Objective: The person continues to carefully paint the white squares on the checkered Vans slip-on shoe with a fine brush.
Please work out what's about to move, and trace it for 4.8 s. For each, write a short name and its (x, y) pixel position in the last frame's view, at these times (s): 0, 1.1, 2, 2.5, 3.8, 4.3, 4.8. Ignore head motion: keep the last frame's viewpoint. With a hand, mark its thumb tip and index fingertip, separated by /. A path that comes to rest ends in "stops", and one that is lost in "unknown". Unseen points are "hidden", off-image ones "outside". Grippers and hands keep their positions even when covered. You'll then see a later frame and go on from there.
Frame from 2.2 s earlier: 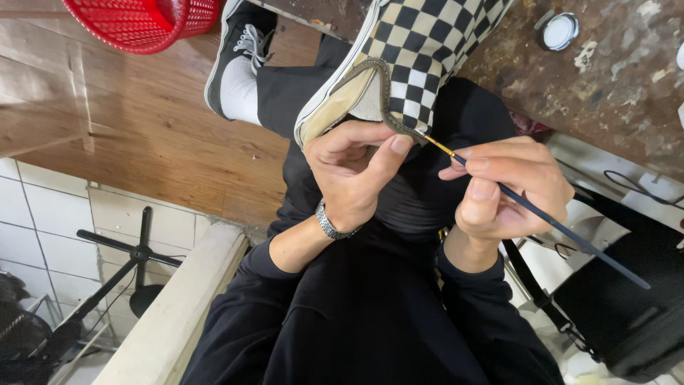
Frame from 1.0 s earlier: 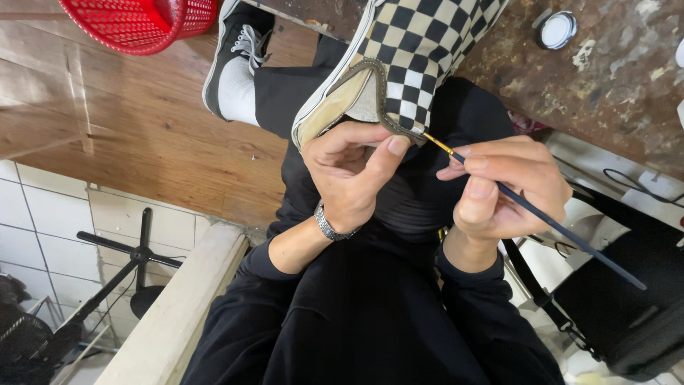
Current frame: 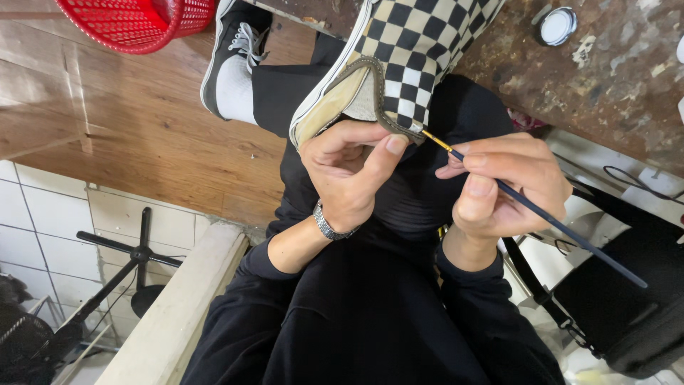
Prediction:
checkered slip-on shoe: (401, 53) (400, 54) (399, 54) (388, 45) (408, 45) (402, 56) (401, 57)
fine paintbrush with dark blue handle: (530, 205) (532, 205) (541, 208) (621, 168) (622, 189) (528, 224) (523, 223)
left hand: (399, 138)/(388, 135) (398, 138)/(389, 138) (397, 135)/(390, 136) (373, 124)/(366, 118) (373, 139)/(366, 138) stops
right hand: (484, 168)/(474, 159) (483, 167)/(475, 155) (490, 165)/(478, 159) (606, 141)/(597, 130) (602, 142)/(594, 146) (475, 183)/(466, 178) (466, 181)/(460, 174)

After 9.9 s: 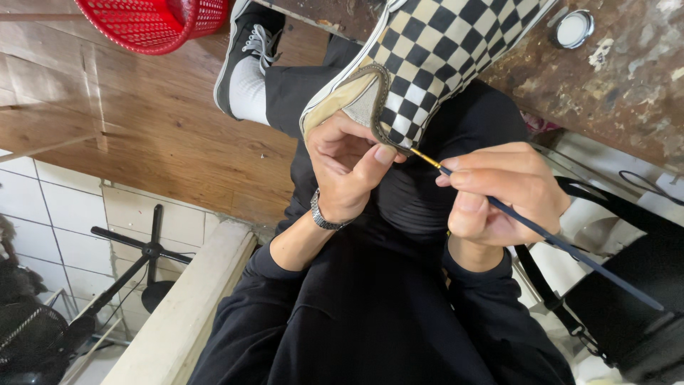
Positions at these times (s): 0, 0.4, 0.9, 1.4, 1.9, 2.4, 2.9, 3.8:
checkered slip-on shoe: (415, 62) (416, 62) (414, 63) (415, 62) (415, 61) (413, 62) (434, 35) (379, 172)
fine paintbrush with dark blue handle: (533, 227) (537, 227) (532, 227) (530, 228) (536, 227) (540, 228) (603, 222) outside
left hand: (391, 144)/(381, 143) (393, 144)/(383, 143) (393, 144)/(383, 143) (393, 144)/(382, 144) (393, 145)/(383, 144) (392, 142)/(382, 143) (379, 114)/(378, 111) (301, 172)/(306, 160)
right hand: (470, 178)/(461, 174) (479, 183)/(471, 175) (474, 181)/(469, 176) (472, 181)/(465, 179) (479, 184)/(471, 175) (480, 184)/(471, 175) (600, 206)/(567, 191) (651, 38)/(636, 22)

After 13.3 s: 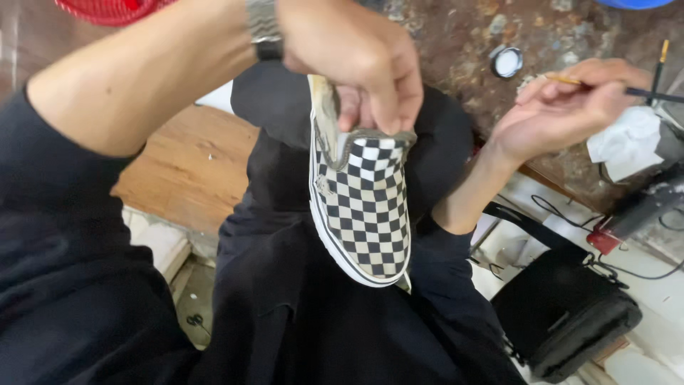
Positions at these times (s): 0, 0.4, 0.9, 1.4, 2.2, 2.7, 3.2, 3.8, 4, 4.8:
checkered slip-on shoe: (359, 176) (376, 172) (376, 171) (375, 178) (374, 181) (373, 182) (372, 182) (372, 182) (372, 182) (370, 189)
fine paintbrush with dark blue handle: (625, 91) (634, 77) (631, 59) (597, 179) (532, 178) (528, 177) (527, 177) (527, 176) (526, 175) (530, 213)
left hand: (393, 130)/(386, 133) (413, 131)/(395, 139) (422, 129)/(409, 139) (429, 131)/(427, 140) (431, 143)/(435, 144) (430, 142)/(435, 143) (430, 143)/(433, 143) (430, 143)/(433, 143) (431, 143)/(434, 143) (417, 159)/(417, 173)
right hand: (616, 91)/(570, 83) (570, 66)/(549, 64) (557, 58)/(538, 57) (591, 160)/(556, 144) (501, 162)/(480, 162) (495, 162)/(477, 159) (491, 162)/(476, 160) (492, 164)/(476, 159) (495, 162)/(477, 156) (468, 183)/(473, 193)

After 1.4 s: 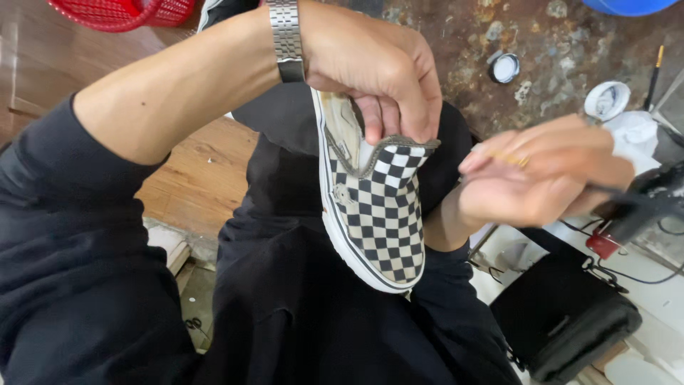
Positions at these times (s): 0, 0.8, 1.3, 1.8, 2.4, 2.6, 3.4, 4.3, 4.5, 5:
checkered slip-on shoe: (372, 184) (370, 187) (369, 188) (369, 187) (369, 188) (369, 188) (366, 195) stops
fine paintbrush with dark blue handle: (593, 186) (528, 186) (524, 185) (523, 184) (523, 184) (522, 183) (525, 220) (519, 216) stops
left hand: (425, 137)/(423, 146) (428, 149)/(431, 150) (426, 148)/(431, 149) (426, 149)/(430, 149) (426, 149)/(430, 149) (427, 149)/(431, 149) (413, 166)/(413, 179) stops
right hand: (587, 167)/(552, 151) (497, 170)/(476, 169) (490, 170)/(473, 166) (487, 170)/(472, 167) (488, 172)/(472, 165) (490, 169)/(473, 163) (464, 190)/(469, 200) (466, 203)/(460, 198) stops

